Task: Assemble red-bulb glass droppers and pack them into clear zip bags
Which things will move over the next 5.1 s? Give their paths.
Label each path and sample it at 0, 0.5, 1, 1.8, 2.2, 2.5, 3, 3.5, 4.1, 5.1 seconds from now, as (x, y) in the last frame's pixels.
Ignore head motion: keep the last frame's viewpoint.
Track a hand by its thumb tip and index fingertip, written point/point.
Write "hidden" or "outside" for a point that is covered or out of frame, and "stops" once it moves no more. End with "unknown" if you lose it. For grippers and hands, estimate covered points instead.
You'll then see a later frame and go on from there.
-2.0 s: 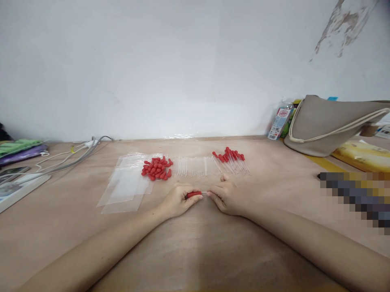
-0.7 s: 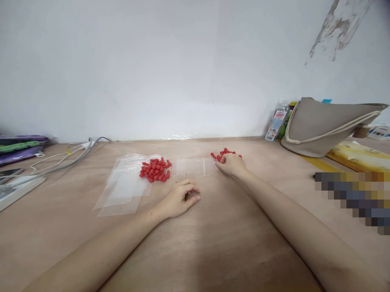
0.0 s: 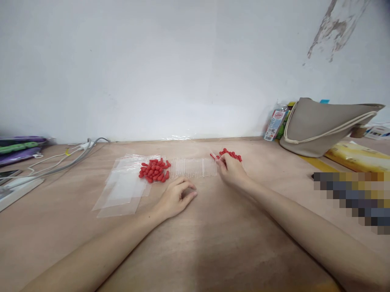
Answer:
clear glass tube: hidden (211, 176) (211, 176) (210, 183) (207, 186) (206, 188) (206, 192) (205, 194) (207, 193) hidden
left hand: (194, 191)/(195, 190) (172, 160)/(166, 160) (172, 158)/(165, 156) (198, 191)/(201, 192) (198, 189)/(201, 188) (198, 190)/(202, 190) (200, 195)/(202, 196) (201, 198)/(202, 198) (201, 198)/(201, 186) (199, 197)/(201, 195)
right hand: (219, 161)/(219, 165) (221, 181)/(215, 178) (220, 182)/(214, 180) (218, 185)/(213, 184) (215, 189)/(211, 188) (213, 190)/(209, 191) (213, 193)/(210, 194) (210, 194)/(213, 199) (212, 192)/(213, 199) (218, 164)/(221, 166)

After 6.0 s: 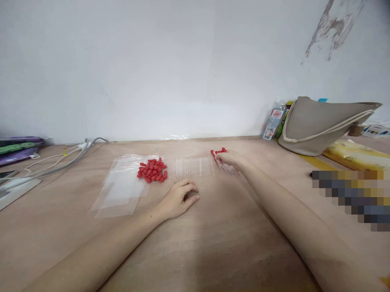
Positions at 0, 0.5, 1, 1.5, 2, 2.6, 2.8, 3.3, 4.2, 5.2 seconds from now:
clear glass tube: hidden (216, 171) (212, 174) (211, 175) (206, 188) (206, 191) (206, 191) (204, 193) hidden hidden
red rubber bulb: hidden hidden hidden (194, 192) (193, 187) (194, 192) (194, 192) (193, 194) (229, 152) hidden
left hand: (198, 197)/(200, 195) (170, 174)/(166, 171) (168, 171)/(165, 171) (196, 196)/(195, 187) (197, 189)/(198, 189) (200, 194)/(201, 193) stops

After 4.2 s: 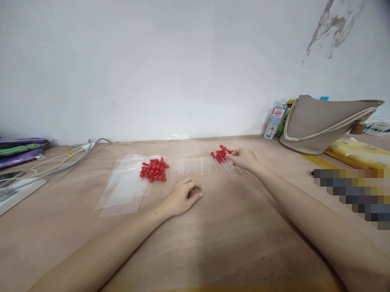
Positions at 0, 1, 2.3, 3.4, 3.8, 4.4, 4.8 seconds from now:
left hand: (201, 194)/(202, 192) (200, 196)/(202, 193) (156, 160)/(158, 161) (169, 166)/(176, 165) (196, 185)/(198, 181) (200, 185)/(196, 182) (201, 188)/(202, 192)
right hand: (226, 156)/(231, 163) (216, 166)/(217, 170) (215, 188)/(215, 185) (216, 186)/(214, 189) (219, 182)/(217, 184) (214, 189)/(214, 189) (213, 192)/(212, 192)

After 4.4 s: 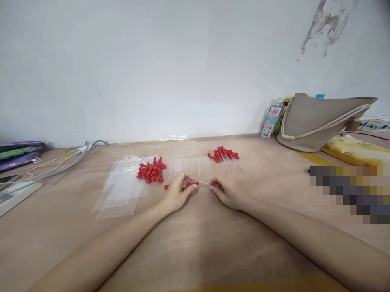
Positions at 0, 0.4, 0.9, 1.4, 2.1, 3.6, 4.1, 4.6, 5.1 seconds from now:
clear glass tube: (205, 183) (205, 188) (205, 189) (204, 193) hidden hidden hidden hidden hidden
red rubber bulb: (193, 183) (192, 187) (192, 190) (193, 195) (226, 161) hidden hidden hidden hidden
red rubber bulb: (166, 187) (166, 187) (166, 187) (166, 187) hidden (171, 185) (177, 185) (190, 186) (191, 190)
clear glass tube: hidden hidden hidden hidden hidden hidden (212, 174) (202, 184) (201, 189)
left hand: (197, 185)/(193, 182) (198, 188)/(200, 192) (200, 192)/(201, 192) (201, 195)/(203, 197) (177, 191)/(179, 184) (173, 187)/(175, 185) (179, 187)/(183, 184) (194, 188)/(196, 186) (195, 191)/(198, 192)
right hand: (212, 188)/(211, 188) (211, 192)/(210, 192) (211, 188)/(208, 189) (207, 191)/(207, 196) (224, 164)/(221, 167) (210, 165)/(212, 165) (216, 182)/(211, 176) (210, 188)/(205, 185) (210, 189)/(202, 188)

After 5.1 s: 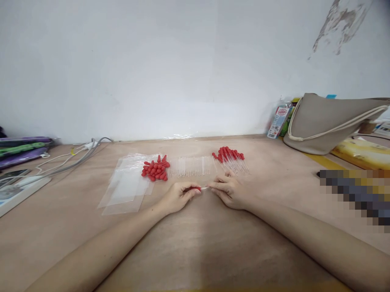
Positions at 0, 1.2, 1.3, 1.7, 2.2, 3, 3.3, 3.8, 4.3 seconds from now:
red rubber bulb: (196, 189) (205, 178) (232, 167) (241, 158) hidden hidden hidden hidden hidden
clear glass tube: (205, 188) (214, 182) hidden hidden hidden hidden hidden hidden hidden
clear glass tube: hidden hidden hidden hidden hidden hidden hidden (215, 174) (208, 182)
red rubber bulb: hidden hidden hidden hidden hidden hidden (160, 160) (196, 184) (195, 186)
left hand: (199, 190)/(202, 191) (195, 190)/(195, 177) (194, 190)/(195, 182) (195, 190)/(196, 189) (195, 190)/(197, 188) (162, 165)/(160, 171) (161, 162)/(161, 167) (193, 186)/(200, 184) (199, 185)/(201, 187)
right hand: (214, 189)/(205, 187) (219, 182)/(215, 185) (227, 169)/(223, 171) (235, 158)/(238, 163) (217, 163)/(219, 167) (220, 176)/(222, 179) (221, 179)/(221, 181) (223, 179)/(220, 181) (217, 184)/(214, 185)

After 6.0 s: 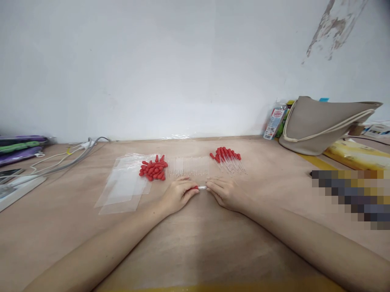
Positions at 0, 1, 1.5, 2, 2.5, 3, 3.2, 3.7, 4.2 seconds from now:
clear glass tube: (203, 187) (213, 169) hidden hidden hidden hidden hidden hidden hidden
red rubber bulb: (194, 188) (204, 167) hidden hidden hidden hidden hidden hidden hidden
red rubber bulb: hidden hidden hidden hidden hidden hidden hidden (164, 146) (192, 184)
left hand: (198, 190)/(201, 189) (194, 192)/(198, 180) unknown
right hand: (211, 190)/(204, 189) (215, 170)/(217, 175) (212, 156)/(214, 159) (210, 162)/(212, 163) (207, 162)/(210, 162) (215, 183)/(210, 179) (214, 184)/(208, 182) (215, 182)/(211, 181) (211, 185)/(210, 183)

